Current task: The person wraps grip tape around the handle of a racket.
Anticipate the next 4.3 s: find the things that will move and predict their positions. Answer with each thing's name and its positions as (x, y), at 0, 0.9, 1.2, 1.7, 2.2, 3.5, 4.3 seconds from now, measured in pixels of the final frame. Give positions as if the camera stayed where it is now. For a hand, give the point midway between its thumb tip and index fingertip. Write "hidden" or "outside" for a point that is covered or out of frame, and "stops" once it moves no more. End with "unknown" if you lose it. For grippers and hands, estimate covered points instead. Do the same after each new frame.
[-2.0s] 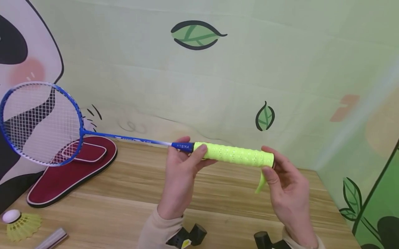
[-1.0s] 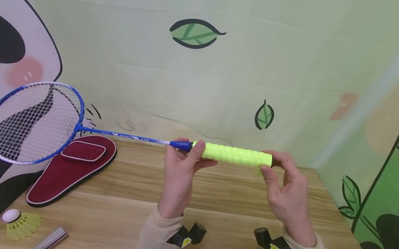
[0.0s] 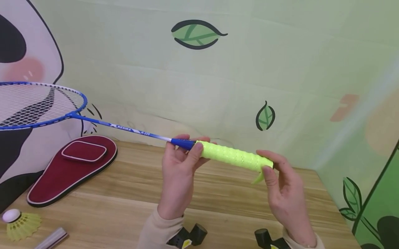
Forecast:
blue badminton racket: (137, 131) (133, 130) (134, 132) (131, 129) (129, 129) (137, 135) (142, 133)

